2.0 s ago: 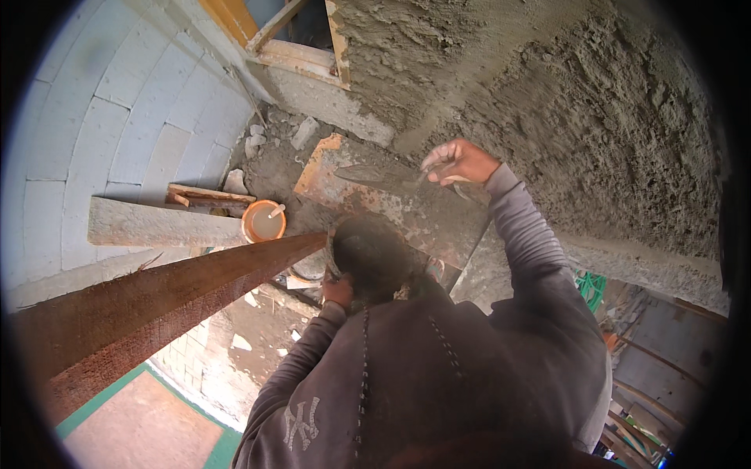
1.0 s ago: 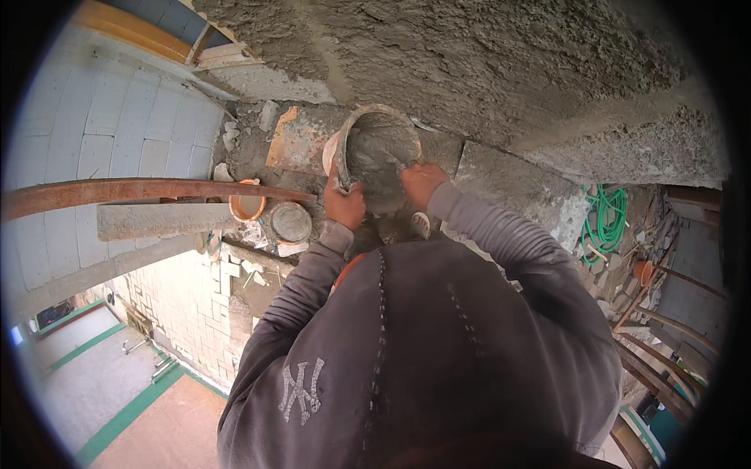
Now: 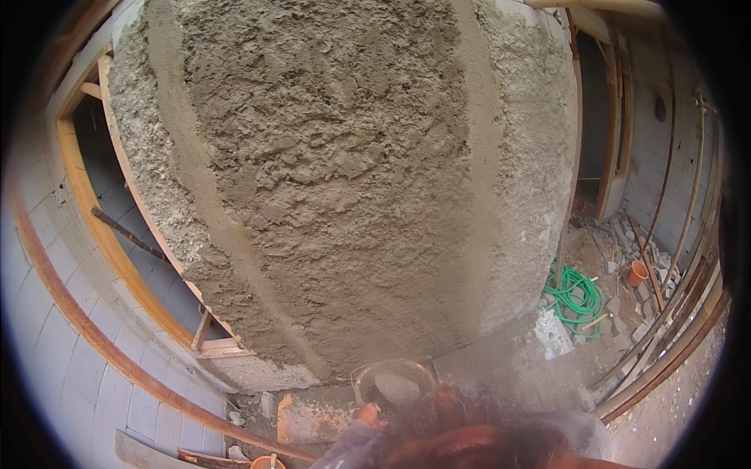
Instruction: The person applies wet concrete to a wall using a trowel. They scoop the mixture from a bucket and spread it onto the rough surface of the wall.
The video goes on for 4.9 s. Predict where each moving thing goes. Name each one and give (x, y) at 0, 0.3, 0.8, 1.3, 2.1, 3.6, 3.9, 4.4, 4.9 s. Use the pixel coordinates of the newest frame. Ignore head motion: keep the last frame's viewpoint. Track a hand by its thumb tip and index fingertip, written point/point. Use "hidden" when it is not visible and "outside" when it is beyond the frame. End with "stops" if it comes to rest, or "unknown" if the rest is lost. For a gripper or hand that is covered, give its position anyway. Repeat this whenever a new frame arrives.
pointed trowel with wooden handle: (400, 388) (383, 399) (352, 414) (192, 337) (348, 395) (307, 383) (220, 350) (207, 177) (215, 222)
mortar-coated orange bucket: (395, 390) (377, 403) (352, 419) (332, 465) (327, 415) (335, 435) outside outside outside
left hand: (380, 407)/(377, 400) (370, 429)/(368, 419) (352, 456)/(343, 447) outside (330, 439)/(320, 434) (359, 454)/(337, 450) outside outside outside
right hand: (422, 407)/(424, 406) (410, 417)/(413, 414) (378, 426)/(380, 416) (225, 323)/(220, 325) (376, 384)/(378, 377) (338, 366)/(331, 359) (253, 313)/(244, 311) (236, 190)/(238, 189) (235, 220)/(241, 214)

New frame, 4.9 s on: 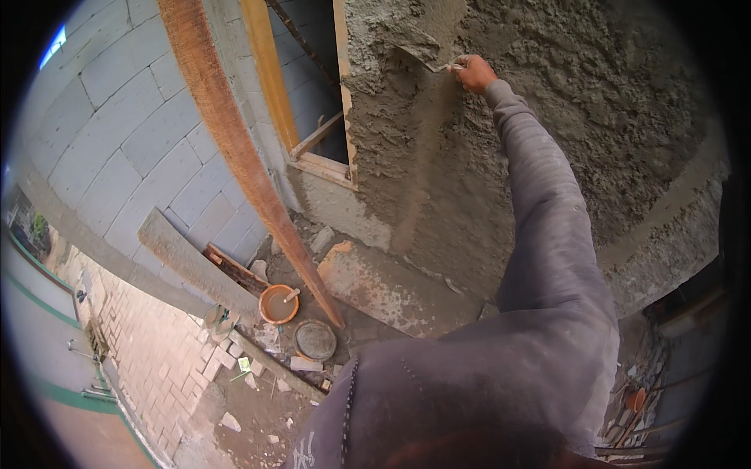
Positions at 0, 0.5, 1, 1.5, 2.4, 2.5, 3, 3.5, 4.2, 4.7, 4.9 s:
pointed trowel with wooden handle: (422, 56) (422, 21) (392, 56) (422, 275) (404, 284) (396, 274) (363, 122) (376, 69) (426, 80) (378, 123) (410, 79)
mortar-coated orange bucket: (320, 373) (307, 384) (328, 387) (379, 310) (405, 265) (387, 264) (367, 265) (366, 289) (371, 290) (371, 292) (363, 293)
left hand: (322, 408)/(312, 409) (321, 402)/(314, 403) (335, 399)/(331, 400) (369, 336)/(362, 328) (393, 291)/(375, 272) (377, 287)/(362, 273) (353, 285)/(334, 280) (352, 308)/(346, 299) (354, 310)/(350, 303) (356, 313)/(355, 303) (346, 314)/(349, 313)
right hand: (449, 68)/(454, 67) (457, 31)/(462, 15) (421, 67)/(421, 71) (454, 271)/(453, 268) (438, 295)/(434, 291) (430, 285)/(426, 278) (405, 126)/(403, 130) (401, 81)/(406, 87) (456, 94)/(466, 90) (415, 121)/(414, 122) (437, 94)/(440, 99)

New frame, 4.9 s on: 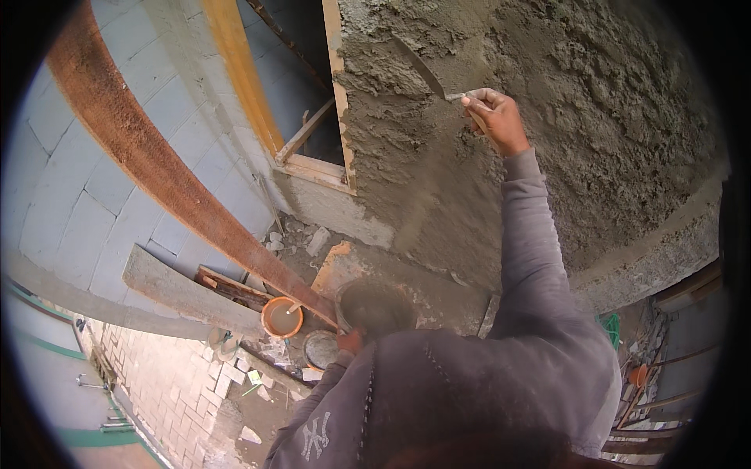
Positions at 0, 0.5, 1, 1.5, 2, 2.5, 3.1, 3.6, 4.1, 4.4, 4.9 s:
pointed trowel with wooden handle: (427, 75) (403, 103) (442, 126) (487, 105) (456, 263) (428, 304) (376, 126) (398, 49) (416, 40) (455, 34) (369, 4)
mortar-coated orange bucket: (374, 308) (376, 319) (387, 316) (386, 324) (430, 286) (438, 287) (391, 281) (381, 295) (383, 293) (382, 296) (382, 305)
left hand: (359, 332)/(361, 330) (361, 344)/(362, 341) (373, 341)/(375, 338) (366, 345)/(372, 346) (417, 308)/(400, 280) (419, 313)/(407, 289) (380, 305)/(360, 295) (367, 313)/(363, 313) (364, 314)/(360, 308) (364, 318)/(358, 308) (361, 329)/(364, 326)
right hand: (462, 97)/(464, 101) (431, 127)/(435, 126) (487, 144)/(492, 130) (524, 136)/(520, 135) (475, 274)/(475, 266) (459, 317)/(456, 313) (449, 138)/(435, 131) (435, 62)/(433, 65) (453, 57)/(455, 59) (498, 51)/(506, 43) (415, 19)/(412, 25)

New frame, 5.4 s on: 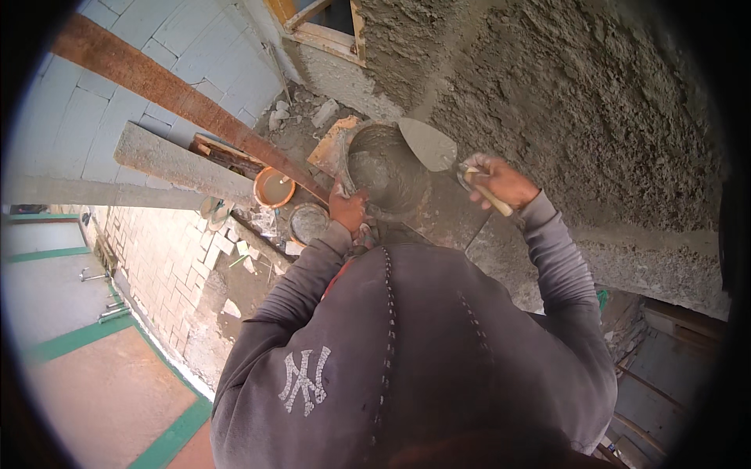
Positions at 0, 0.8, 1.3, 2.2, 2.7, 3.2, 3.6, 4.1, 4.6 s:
pointed trowel with wooden handle: (433, 148) (452, 160) (417, 162) hidden hidden outside (415, 121) (430, 154) (434, 121)
mortar-coated orange bucket: (385, 168) (448, 167) (408, 151) (375, 162) (372, 160) (379, 138) (385, 118) (426, 148) (396, 152)
left hand: (365, 194)/(353, 172) (425, 202)/(420, 155) (384, 182)/(368, 158) (353, 185)/(350, 176) (351, 183)/(344, 171) (353, 154)/(343, 147) (364, 147)/(344, 121) (410, 182)/(400, 140) (377, 181)/(355, 165)
right hand: (470, 177)/(468, 181) (476, 178)/(476, 175) (446, 189)/(445, 186) unknown

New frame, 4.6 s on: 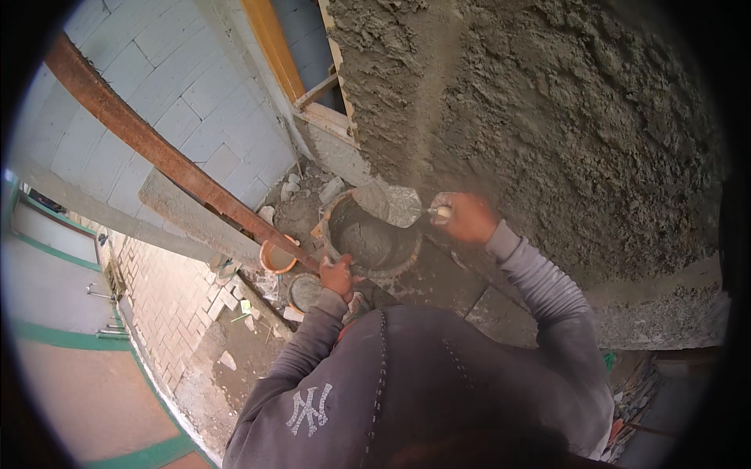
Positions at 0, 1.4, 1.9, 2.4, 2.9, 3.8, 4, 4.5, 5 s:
pointed trowel with wooden handle: (395, 204) outside outside outside outside (396, 242) (397, 226) (422, 204) (431, 213)
mortar-coated orange bucket: (371, 232) (353, 244) (354, 246) (360, 246) (364, 257) (378, 227) (387, 229) (405, 220) (415, 225)
left hand: (350, 257)/(336, 242) (333, 263)/(329, 254) (332, 264)/(329, 258) (337, 267)/(337, 267) (340, 276)/(340, 269) (366, 270)/(339, 245) (369, 272)/(349, 248) (376, 265)/(359, 235) (387, 261)/(368, 228)
right hand: (436, 221)/(437, 207) outside outside outside outside (410, 254)/(403, 257) (406, 254)/(405, 246) (441, 261)/(443, 239) (461, 262)/(458, 246)

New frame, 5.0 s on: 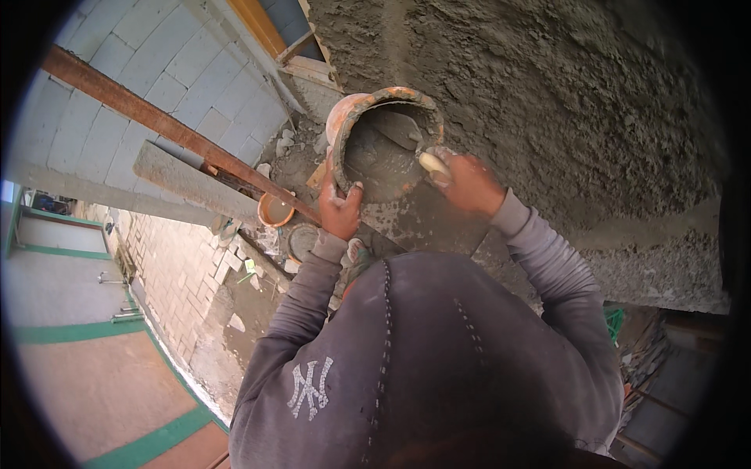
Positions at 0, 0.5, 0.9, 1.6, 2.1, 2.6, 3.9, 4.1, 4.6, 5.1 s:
pointed trowel with wooden handle: (402, 131) (367, 163) (324, 96) hidden outside outside (439, 158) (452, 148) (397, 177) (345, 94)
mortar-coated orange bucket: (385, 144) (370, 146) (324, 128) (325, 172) (344, 172) (355, 178) (411, 161) (427, 152) (416, 166) (350, 160)
left hand: (358, 183)/(337, 151) (354, 181)/(335, 148) (305, 158)/(289, 147) (312, 191)/(309, 185) (325, 190)/(324, 184) (335, 194)/(330, 184) (389, 199)/(371, 166) (406, 196)/(392, 158) (382, 197)/(367, 162) (332, 189)/(321, 180)
right hand: (439, 181)/(436, 166) (396, 182)/(405, 186) (374, 110)/(383, 100) unknown

